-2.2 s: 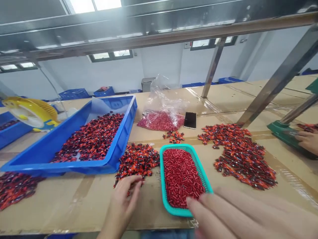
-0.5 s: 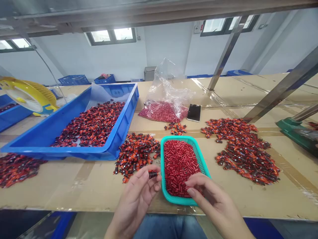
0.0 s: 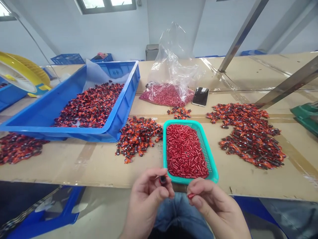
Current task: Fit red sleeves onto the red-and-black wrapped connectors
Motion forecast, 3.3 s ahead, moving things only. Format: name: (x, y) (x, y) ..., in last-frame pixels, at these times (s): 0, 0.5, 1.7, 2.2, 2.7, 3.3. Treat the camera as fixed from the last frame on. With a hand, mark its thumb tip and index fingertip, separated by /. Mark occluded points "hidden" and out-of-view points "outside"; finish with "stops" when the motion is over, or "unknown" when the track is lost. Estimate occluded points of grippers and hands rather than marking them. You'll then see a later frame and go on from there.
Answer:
red-and-black connector: (162, 179) (177, 197) hidden (188, 219) hidden hidden
small red sleeve: (191, 197) (182, 202) hidden hidden hidden hidden
left hand: (168, 188)/(165, 174) (169, 195)/(179, 187) unknown
right hand: (192, 196)/(189, 193) (182, 206)/(184, 204) unknown

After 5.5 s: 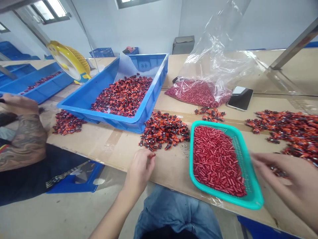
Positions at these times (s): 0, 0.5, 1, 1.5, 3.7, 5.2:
red-and-black connector: (152, 156) (175, 174) (201, 207) (202, 209) hidden hidden
left hand: (153, 158)/(155, 156) (177, 176)/(171, 175) (209, 218)/(203, 204) (203, 216)/(206, 206) (168, 148)/(172, 149) (206, 219)/(223, 223)
right hand: (246, 168)/(241, 162) (220, 158)/(218, 162) (208, 217)/(211, 219) (208, 214)/(217, 224) (275, 164)/(274, 158) (218, 237)/(209, 207)

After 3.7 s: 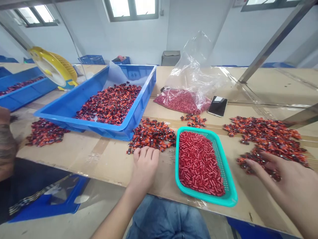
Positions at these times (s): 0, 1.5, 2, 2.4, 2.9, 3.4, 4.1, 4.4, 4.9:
red-and-black connector: hidden (199, 235) (215, 233) hidden hidden hidden hidden hidden hidden
red-and-black connector: hidden hidden hidden hidden (166, 169) (170, 180) (184, 197) (193, 207) outside
small red sleeve: hidden hidden hidden hidden hidden hidden (204, 199) (200, 208) hidden
left hand: (156, 155)/(160, 155) (188, 222)/(200, 222) outside/(214, 230) (151, 155)/(156, 155) (164, 166)/(163, 162) (169, 182)/(163, 175) (183, 203)/(167, 205) (186, 211)/(177, 223) (201, 238)/outside
right hand: (245, 163)/(246, 159) (194, 236)/(190, 210) unknown

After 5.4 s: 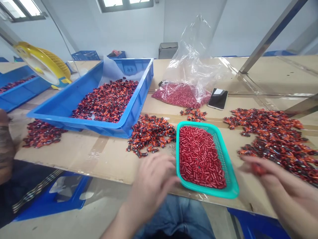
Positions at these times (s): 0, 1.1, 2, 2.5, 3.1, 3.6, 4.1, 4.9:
red-and-black connector: hidden (168, 174) (186, 201) hidden hidden hidden hidden hidden
red-and-black connector: hidden hidden hidden hidden hidden (166, 171) (177, 185) (189, 203)
left hand: (176, 177)/(175, 169) (169, 174)/(168, 163) (186, 204)/(183, 220) unknown

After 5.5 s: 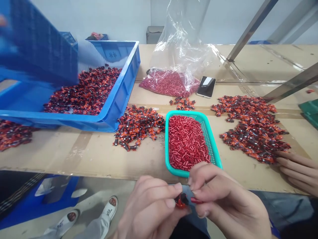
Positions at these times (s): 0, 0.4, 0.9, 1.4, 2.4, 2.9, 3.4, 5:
red-and-black connector: (181, 200) (184, 203) (186, 205) (186, 203) hidden hidden hidden hidden
small red sleeve: (196, 200) (197, 202) (196, 204) (202, 205) hidden hidden (191, 178) hidden
left hand: (182, 207)/(186, 194) (185, 212)/(178, 202) (179, 211)/(180, 205) (180, 208)/(183, 202) (161, 125)/(158, 123) (152, 140)/(154, 143) (161, 160)/(159, 148) (151, 163)/(155, 160)
right hand: (199, 207)/(196, 202) (199, 211)/(196, 204) (195, 213)/(197, 209) (204, 211)/(202, 204) (187, 176)/(183, 178) unknown

